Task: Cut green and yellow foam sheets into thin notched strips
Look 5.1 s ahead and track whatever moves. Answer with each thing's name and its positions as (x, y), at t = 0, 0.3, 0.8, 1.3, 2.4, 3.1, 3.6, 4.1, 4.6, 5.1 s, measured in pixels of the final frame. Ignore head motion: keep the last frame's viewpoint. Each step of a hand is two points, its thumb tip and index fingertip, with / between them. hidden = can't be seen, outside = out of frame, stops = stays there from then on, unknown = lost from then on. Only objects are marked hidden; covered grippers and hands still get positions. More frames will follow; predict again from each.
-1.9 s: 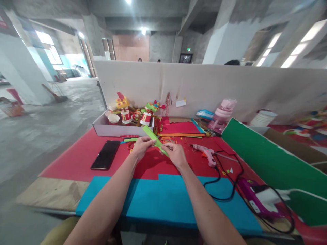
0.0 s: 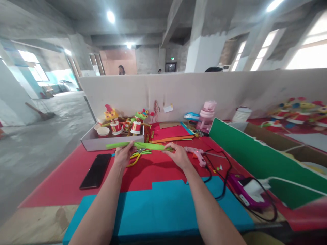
left hand: (134, 142)/(134, 141) (132, 142)/(132, 141) (134, 141)/(132, 141) (135, 141)/(133, 141) (133, 141)/(130, 141) (133, 141)/(131, 143) (133, 141)/(130, 142) (133, 141)/(132, 143) (143, 147)/(143, 148) (153, 153)/(152, 157)
right hand: (163, 151)/(165, 150) (167, 146)/(168, 147) (170, 142)/(174, 147) (170, 141)/(175, 146) (169, 144)/(169, 142) (165, 147)/(169, 148) (161, 152)/(162, 148) (158, 154)/(158, 154) (157, 152)/(157, 152) (155, 153)/(154, 155)

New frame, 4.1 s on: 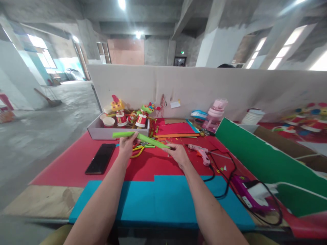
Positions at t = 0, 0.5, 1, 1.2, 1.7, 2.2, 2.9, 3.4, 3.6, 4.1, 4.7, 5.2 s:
long green foam strip: (144, 138) (145, 134) (142, 136) (141, 136) (140, 136) (138, 137) (134, 135) (141, 133) (143, 131) stops
left hand: (139, 133)/(137, 134) (149, 140)/(148, 141) (158, 147)/(156, 150) (158, 146)/(157, 149) (158, 145)/(156, 150) (158, 146)/(157, 147) (152, 143)/(150, 146) (159, 148)/(158, 150) (158, 147)/(156, 150) (157, 146)/(155, 149) stops
right hand: (163, 148)/(162, 148) (162, 146)/(161, 146) (159, 146)/(159, 149) (159, 146)/(159, 147) (159, 146)/(159, 146) (159, 145)/(159, 146) (168, 142)/(168, 143) (159, 148)/(156, 143) (158, 146)/(157, 148) stops

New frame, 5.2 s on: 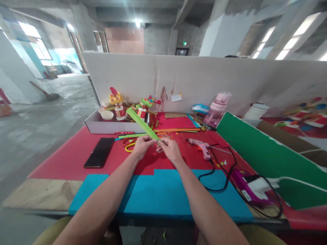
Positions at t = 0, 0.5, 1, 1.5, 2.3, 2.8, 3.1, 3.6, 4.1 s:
long green foam strip: (144, 126) (144, 128) (143, 130) (144, 133) (144, 132) (147, 132) (154, 135) (153, 138) (154, 140)
left hand: (158, 141)/(155, 142) (156, 140)/(154, 141) (156, 139)/(152, 142) (157, 139)/(153, 144) (150, 134)/(147, 138) (149, 133)/(147, 138) (156, 138)/(156, 143) (153, 135)/(149, 141) (141, 129)/(140, 134)

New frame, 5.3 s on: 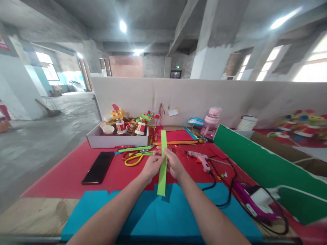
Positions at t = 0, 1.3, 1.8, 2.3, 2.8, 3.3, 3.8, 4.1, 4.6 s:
long green foam strip: (163, 162) (162, 168) (144, 152) (136, 147) (137, 149) (141, 152) (136, 150) (131, 149) (151, 152)
left hand: (168, 156)/(165, 166) (150, 150)/(150, 154) (138, 141)/(140, 144) (148, 149)/(144, 156) (147, 146)/(145, 154) (152, 150)/(149, 159) (147, 148)/(143, 157) (143, 144)/(142, 153) (153, 150)/(151, 160)
right hand: (165, 147)/(160, 150) (155, 159)/(155, 168) (154, 163)/(157, 171) (157, 158)/(157, 167) (153, 155)/(156, 162) (159, 150)/(162, 162) (166, 147)/(168, 160) (168, 147)/(168, 158) (159, 150)/(163, 162)

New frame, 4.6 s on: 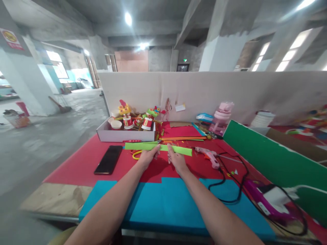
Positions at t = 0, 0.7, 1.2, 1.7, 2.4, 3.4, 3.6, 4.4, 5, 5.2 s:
long green foam strip: (158, 147) (167, 144) (169, 143) (160, 147) (174, 150) (158, 143) (151, 139) (179, 150) (171, 151) (169, 151)
left hand: (160, 145)/(158, 154) (146, 137)/(148, 146) (139, 135)/(140, 144) (161, 150)/(158, 159) (159, 147)/(155, 156) (149, 143)/(145, 150) (144, 140)/(141, 148) (152, 141)/(150, 150) (163, 152)/(159, 160) (160, 147)/(158, 158)
right hand: (166, 145)/(170, 157) (175, 142)/(177, 154) (177, 141)/(179, 153) (170, 143)/(173, 156) (164, 148)/(166, 159) (184, 138)/(183, 149) (193, 137)/(189, 147) (170, 144)/(172, 153) (165, 146)/(166, 158) (163, 147)/(165, 158)

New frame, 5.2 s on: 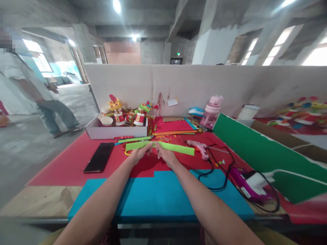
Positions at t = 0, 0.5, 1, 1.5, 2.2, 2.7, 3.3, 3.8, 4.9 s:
long green foam strip: (160, 145) (150, 139) (146, 134) (149, 138) (168, 151) stops
thin metal ruler: hidden hidden hidden hidden hidden hidden (128, 131) (135, 143) (138, 155)
left hand: (152, 142)/(151, 153) (143, 138)/(142, 148) (139, 136)/(138, 146) (133, 142)/(129, 149) (124, 134)/(125, 136) (125, 135)/(127, 137) (119, 139)/(121, 133) (127, 152)/(130, 146) (127, 156)/(133, 150)
right hand: (155, 141)/(158, 153) (169, 136)/(171, 147) unknown

